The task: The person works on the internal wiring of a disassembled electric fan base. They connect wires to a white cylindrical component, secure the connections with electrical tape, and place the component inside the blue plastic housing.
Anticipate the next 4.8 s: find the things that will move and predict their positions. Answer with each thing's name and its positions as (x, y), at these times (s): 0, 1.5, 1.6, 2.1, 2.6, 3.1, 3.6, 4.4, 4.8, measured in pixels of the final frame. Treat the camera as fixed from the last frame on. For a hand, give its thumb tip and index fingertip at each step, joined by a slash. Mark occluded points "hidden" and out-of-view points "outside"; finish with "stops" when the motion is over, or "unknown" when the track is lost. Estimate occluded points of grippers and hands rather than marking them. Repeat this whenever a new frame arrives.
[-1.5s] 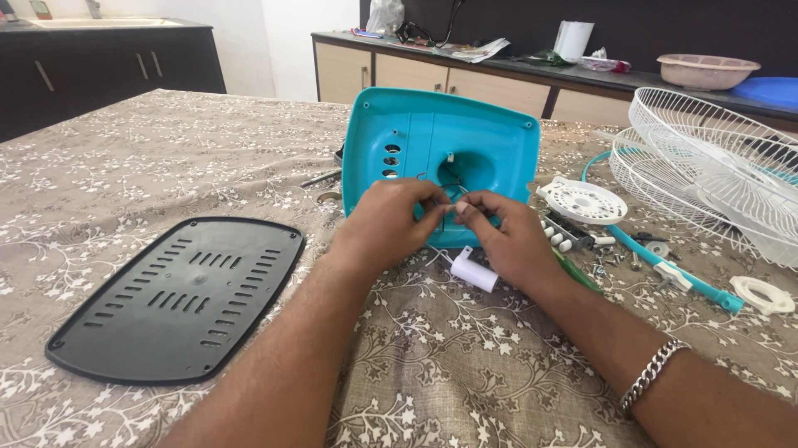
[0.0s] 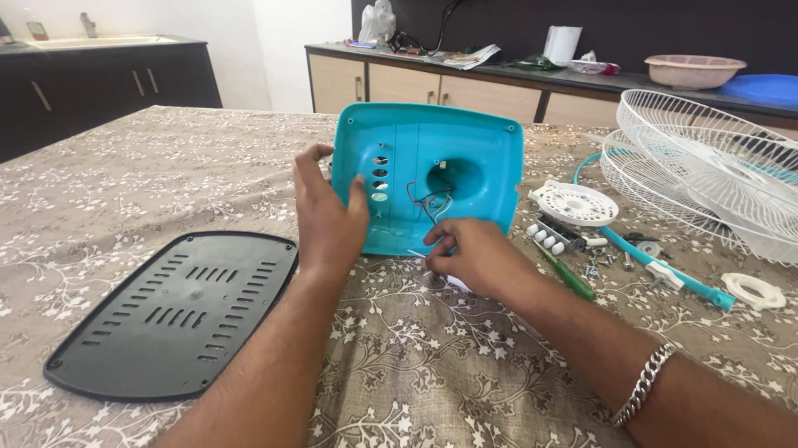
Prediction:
white cylindrical capacitor: (456, 281) (491, 240) (491, 242) (486, 256) (482, 259) (480, 260) (479, 260) (483, 272) (485, 267)
left hand: (356, 179)/(329, 149) (457, 205)/(428, 177) (455, 208)/(426, 179) (435, 206)/(428, 191) (437, 196)/(433, 192) (438, 197)/(436, 195) (439, 201)/(434, 181) (440, 205)/(438, 200) (441, 204)/(440, 201)
right hand: (429, 265)/(431, 244) (483, 174)/(473, 175) (482, 179)/(472, 178) (467, 195)/(458, 191) (458, 201)/(449, 198) (456, 200)/(447, 198) (454, 201)/(443, 200) (455, 199)/(434, 200) (456, 202)/(442, 200)

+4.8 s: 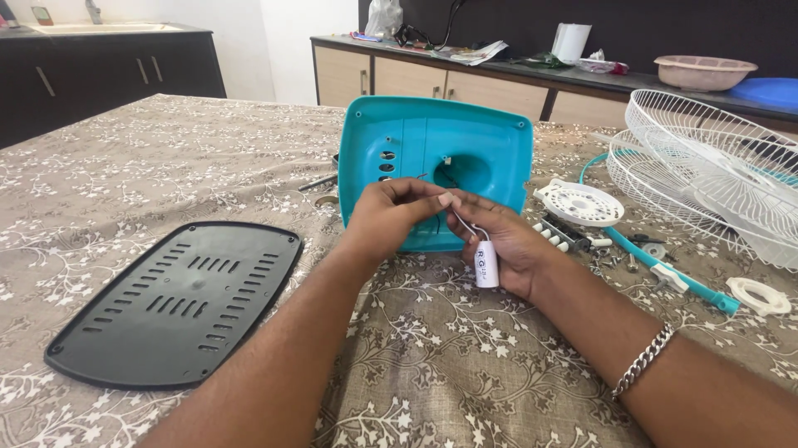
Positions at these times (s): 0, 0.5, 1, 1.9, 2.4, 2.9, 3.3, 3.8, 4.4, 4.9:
left hand: (443, 200)/(442, 197) (434, 208)/(435, 181) (433, 202)/(438, 190) (431, 199)/(434, 205) (436, 200)/(439, 187) (429, 193)/(432, 204) (439, 202)/(438, 186) (436, 196)/(439, 205) (436, 201)/(433, 196) (433, 197)/(430, 187)

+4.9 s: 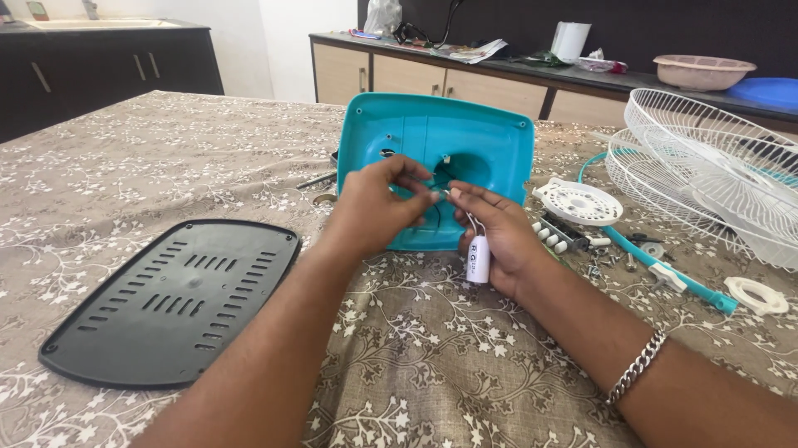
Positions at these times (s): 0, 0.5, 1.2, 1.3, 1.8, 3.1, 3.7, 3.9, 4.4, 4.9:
white cylindrical capacitor: (478, 260) (476, 263) (478, 262) (477, 264) (475, 261) (476, 263) (474, 264) (472, 257) (464, 244) (475, 234)
left hand: (432, 196)/(428, 185) (438, 196)/(435, 189) (429, 202)/(435, 187) (434, 202)/(438, 190) (429, 195)/(434, 201) (437, 204)/(430, 202) (433, 198)/(439, 205) (430, 198)/(430, 204) (432, 193)/(417, 190) (351, 121)/(302, 108)
right hand: (458, 195)/(451, 189) (455, 197)/(448, 192) (454, 197)/(447, 194) (453, 199)/(446, 195) (448, 202)/(441, 194) (453, 200)/(447, 194) (466, 184)/(449, 189) (492, 175)/(465, 190) (440, 258)/(463, 213) (472, 228)/(483, 201)

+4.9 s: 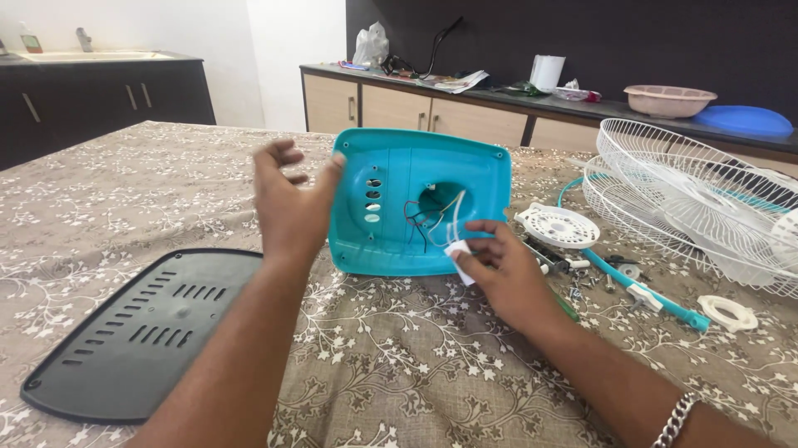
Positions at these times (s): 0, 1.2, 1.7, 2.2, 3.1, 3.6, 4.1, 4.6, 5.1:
white cylindrical capacitor: (461, 261) (484, 243) (485, 244) (466, 263) (484, 225) (456, 202) (442, 198) (437, 212) (437, 216)
bundle of thin fan wires: (430, 221) (442, 223) (438, 218) (435, 218) (459, 209) (460, 203) (460, 197) (454, 209) (457, 223)
left hand: (340, 158)/(294, 146) (427, 240)/(415, 211) (430, 226)/(416, 223) (439, 233)/(415, 217) (455, 231)/(460, 221) (460, 222)/(455, 185) (451, 211)/(418, 173) (442, 213)/(424, 195) (437, 206)/(424, 191)
right hand: (458, 255)/(468, 229) (476, 238)/(484, 218) (477, 235)/(482, 223) (456, 251)/(466, 237) (482, 230)/(486, 205) (462, 192)/(467, 187) (454, 204)/(465, 182) (454, 214)/(463, 195) (444, 234)/(447, 212)

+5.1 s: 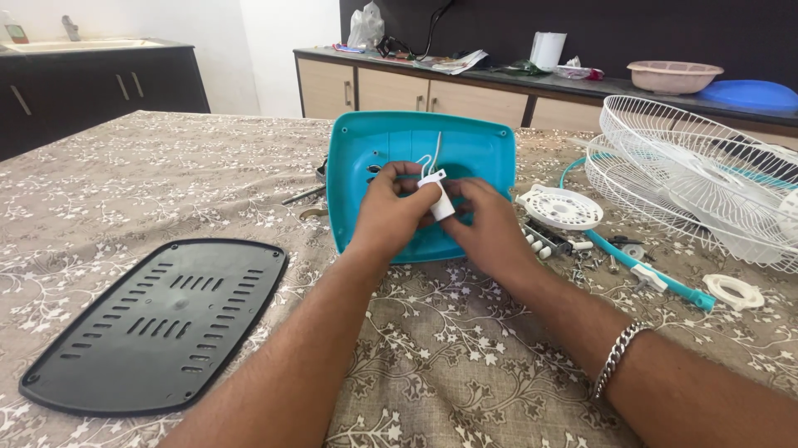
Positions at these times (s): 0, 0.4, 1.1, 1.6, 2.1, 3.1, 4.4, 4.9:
left hand: (436, 188)/(423, 173) (435, 184)/(414, 172) (435, 189)/(417, 179) (427, 176)/(404, 164) (435, 176)/(433, 136) (418, 202)/(429, 164) stops
right hand: (444, 216)/(447, 193) (459, 208)/(452, 196) (437, 214)/(452, 190) (435, 215)/(440, 186) (438, 212)/(445, 183) (436, 211)/(445, 174) (583, 277)/(569, 268) (576, 288)/(563, 278)

